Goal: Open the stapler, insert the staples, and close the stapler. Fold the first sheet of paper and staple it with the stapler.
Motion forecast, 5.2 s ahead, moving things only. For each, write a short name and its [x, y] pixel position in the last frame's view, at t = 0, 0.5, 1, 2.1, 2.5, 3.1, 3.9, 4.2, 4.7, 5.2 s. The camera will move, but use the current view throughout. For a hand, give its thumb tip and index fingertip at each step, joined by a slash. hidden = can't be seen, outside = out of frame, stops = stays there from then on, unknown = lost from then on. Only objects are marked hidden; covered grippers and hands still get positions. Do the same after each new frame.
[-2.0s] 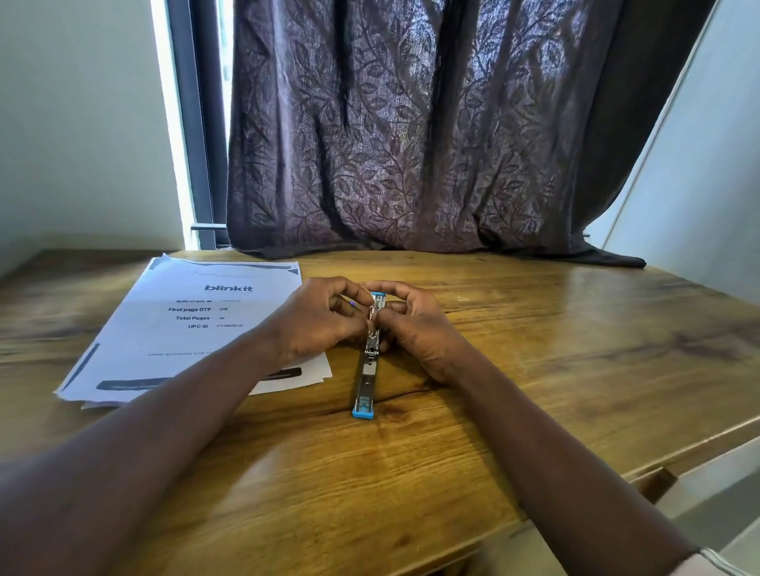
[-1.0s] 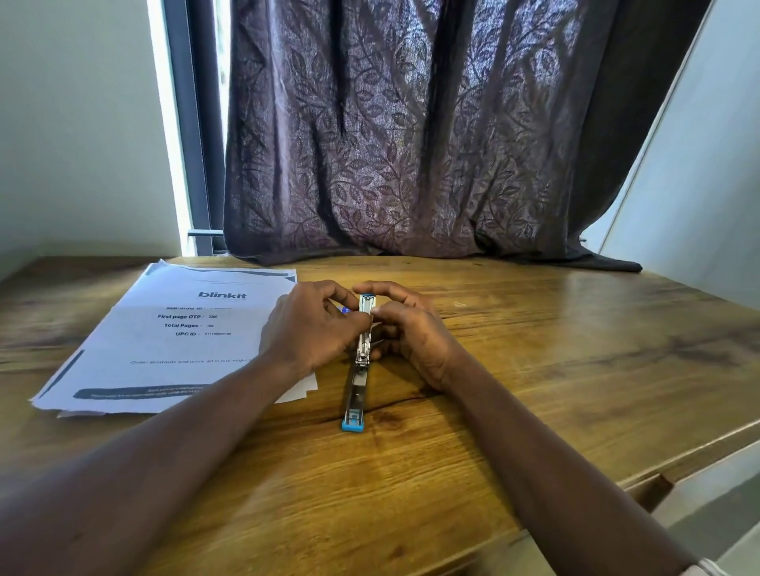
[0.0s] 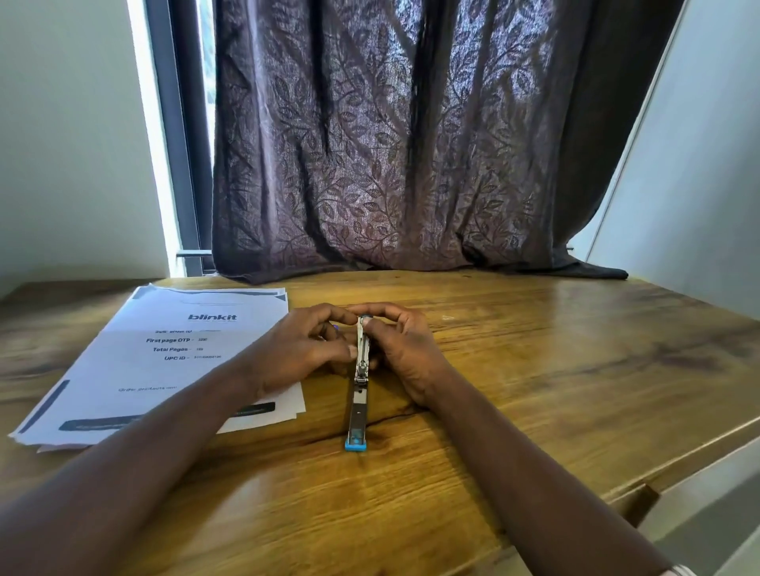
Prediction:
metal stapler with blue tips: [360, 384] [361, 381] [371, 359] [359, 316] [352, 327] [348, 362] [330, 356] stops
white sheet with blinkit logo: [167, 360] [167, 360] [167, 360] [167, 360] [167, 360] [167, 360] [195, 350] [197, 350] [208, 329] [179, 301]
left hand: [360, 354]/[359, 325] [371, 347]/[354, 333] [358, 378]/[385, 322] [363, 335]/[360, 325] [360, 339]/[342, 327] [215, 328]/[201, 293] [214, 364]/[195, 322] [215, 362]/[197, 322] [158, 299]/[138, 264] [119, 266]/[120, 263]
right hand: [361, 321]/[350, 315] [364, 318]/[351, 312] [391, 306]/[383, 300] [372, 297]/[363, 297] [374, 304]/[370, 304] [349, 322]/[352, 316] [255, 327]/[290, 279] [258, 321]/[257, 298] [265, 288]/[273, 266] [253, 270]/[256, 264]

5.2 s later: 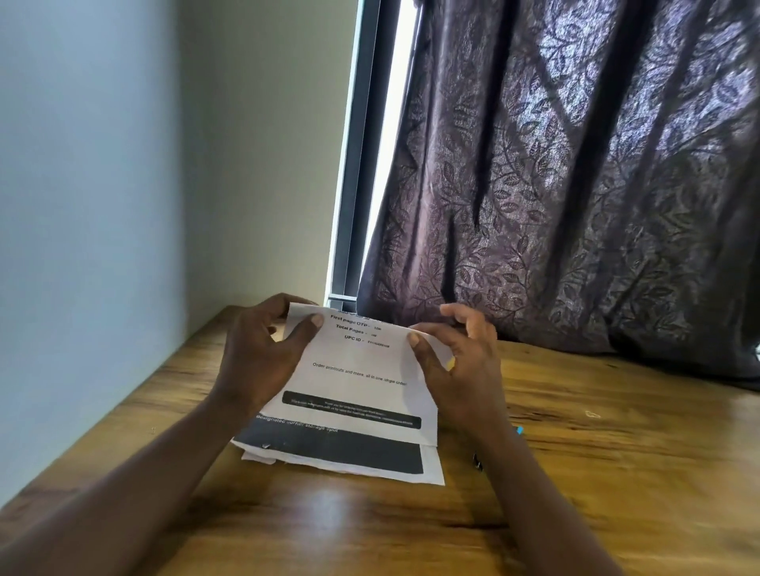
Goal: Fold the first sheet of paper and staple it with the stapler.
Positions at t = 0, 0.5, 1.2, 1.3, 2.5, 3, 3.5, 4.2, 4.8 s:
metal stapler with blue tips: [484, 456] [484, 456] [484, 456] [484, 456] [484, 456] [484, 456] [484, 456] [485, 444] [431, 378]
white sheet with blinkit logo: [360, 356] [362, 351] [356, 399] [351, 404] [344, 436] [338, 445] [360, 458] [379, 453] [370, 445]
left hand: [316, 316]/[316, 313] [328, 315]/[313, 276] [333, 338]/[330, 347] [335, 344]/[331, 351] [326, 360]/[324, 373] [330, 382]/[318, 381] [365, 412]/[357, 376] [373, 419]/[358, 379] [376, 378]/[371, 352]
right hand: [414, 335]/[414, 329] [416, 323]/[413, 325] [398, 347]/[397, 352] [390, 354]/[391, 355] [368, 369]/[371, 370] [354, 387]/[363, 405] [364, 394]/[373, 397] [472, 422]/[498, 431] [437, 380]/[471, 339]

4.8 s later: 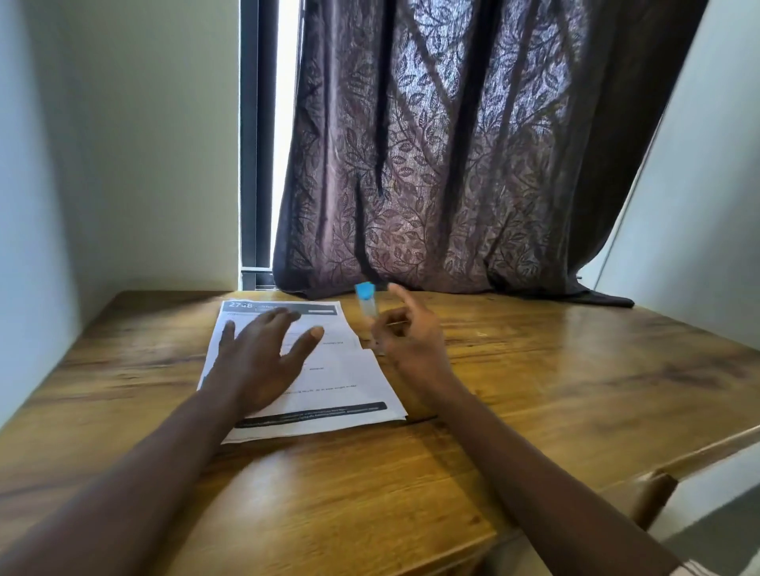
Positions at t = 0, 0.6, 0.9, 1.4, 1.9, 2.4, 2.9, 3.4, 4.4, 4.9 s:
metal stapler with blue tips: [370, 311] [241, 303] [231, 323] [239, 321] [252, 329] [256, 344] [272, 351] [266, 323] [324, 352] [324, 352]
white sheet with blinkit logo: [321, 382] [281, 381] [303, 373] [332, 350] [333, 353] [325, 362] [338, 377] [350, 368] [335, 305] [229, 318]
left hand: [317, 326]/[304, 309] [271, 315]/[245, 303] [244, 337]/[233, 314] [256, 327]/[240, 328] [252, 349]/[251, 313] [255, 350]/[258, 325] [265, 350]/[267, 334] [265, 337]/[250, 318] [231, 294]/[237, 283] [119, 302]/[111, 289]
right hand: [369, 320]/[392, 283] [266, 353]/[275, 344] [271, 354]/[279, 346] [307, 332]/[297, 323] [294, 343]/[280, 323] [284, 359]/[273, 332] [271, 353]/[270, 344] [292, 333]/[294, 336] [319, 285]/[328, 255] [279, 342]/[303, 306]

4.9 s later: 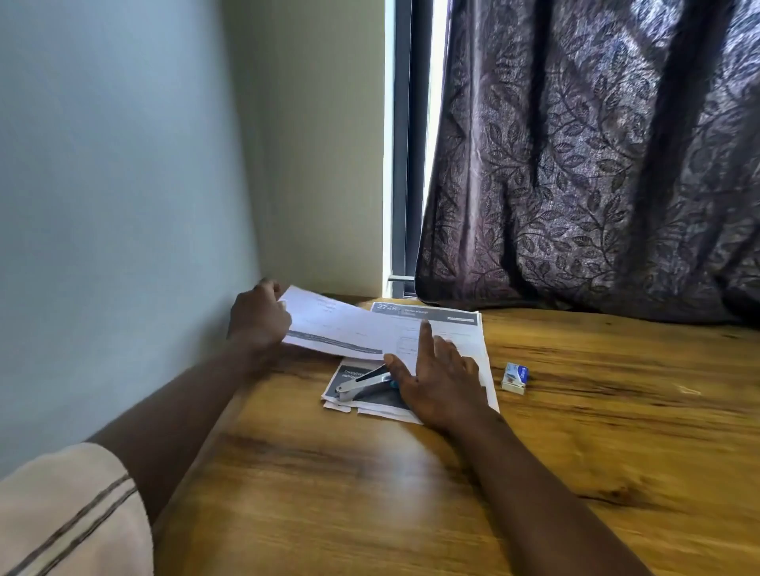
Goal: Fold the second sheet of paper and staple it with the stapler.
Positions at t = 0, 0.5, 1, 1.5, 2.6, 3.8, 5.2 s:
metal stapler with blue tips: [366, 382] [366, 382] [366, 382] [363, 378] [373, 449] stops
white sheet with blinkit logo: [341, 327] [333, 340] [277, 335] stops
printed sheet with dark 2748 header: [422, 350] [422, 350] [422, 350] [433, 361] [448, 330] [417, 305] [407, 387]
left hand: [279, 303]/[277, 292] [284, 319]/[288, 316] [386, 353]/[387, 342] [403, 391]/[399, 363] [373, 311]/[366, 284] [365, 332]/[357, 323] [360, 326]/[364, 320]
right hand: [389, 355]/[424, 320] [394, 357]/[418, 346] [436, 352]/[475, 341] [458, 334]/[488, 321] [514, 305]/[523, 274] [457, 314]/[500, 284] [440, 340]/[442, 316]

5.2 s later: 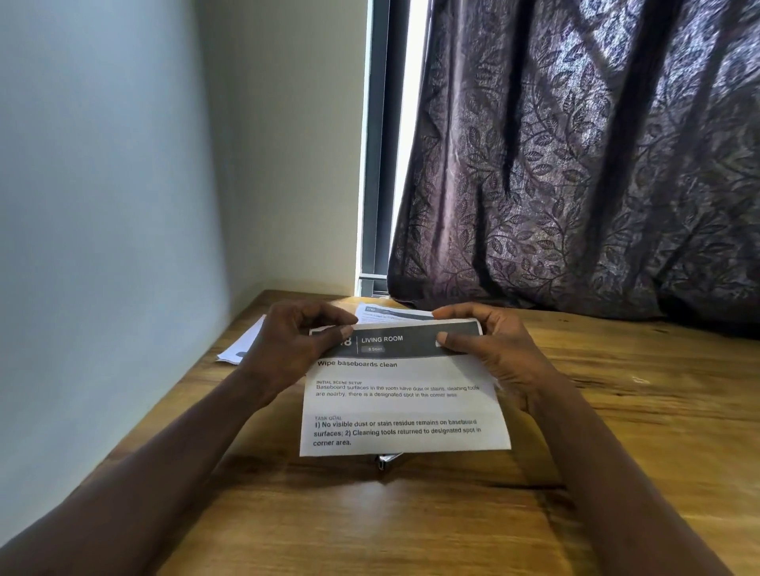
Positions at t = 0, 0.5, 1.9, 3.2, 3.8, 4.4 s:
metal stapler with blue tips: [388, 460] [388, 460] [388, 460] [433, 309] [439, 311] [427, 325]
printed sheet with dark 2748 header: [404, 390] [413, 394] [486, 409] [520, 395] [510, 398] [494, 426]
left hand: [350, 327]/[356, 321] [352, 339]/[359, 332] [403, 327]/[401, 333] [426, 317]/[439, 299] [436, 319]/[456, 303] [428, 332]/[452, 317]
right hand: [434, 340]/[435, 317] [436, 335]/[436, 325] [460, 338]/[461, 349] [479, 319]/[480, 324] [451, 338]/[461, 323] [428, 355]/[434, 340]

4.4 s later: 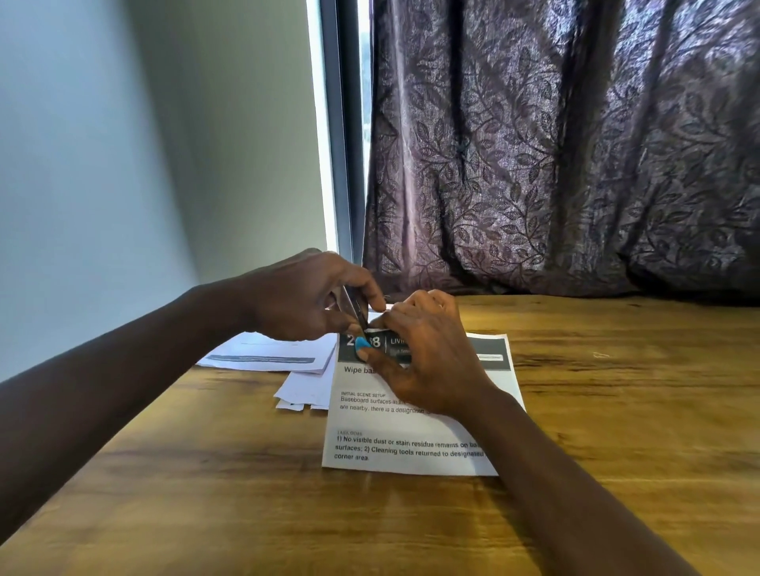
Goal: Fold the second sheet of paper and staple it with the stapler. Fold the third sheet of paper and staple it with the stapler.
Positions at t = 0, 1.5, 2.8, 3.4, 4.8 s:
metal stapler with blue tips: [355, 316] [317, 416] stops
printed sheet with dark 2748 header: [422, 406] [269, 306] [259, 337] [167, 337] [167, 337]
white sheet with thin dark stripes: [310, 386] [310, 386] [310, 386] [310, 386] [356, 338]
left hand: [361, 323]/[382, 307] [236, 322]/[246, 321] [240, 329]/[232, 316] [323, 363]/[335, 340] [326, 327]/[312, 282]
right hand: [359, 344]/[373, 330] [384, 303]/[403, 278] [326, 377]/[333, 365] [406, 331]/[426, 328] [444, 310]/[437, 288]

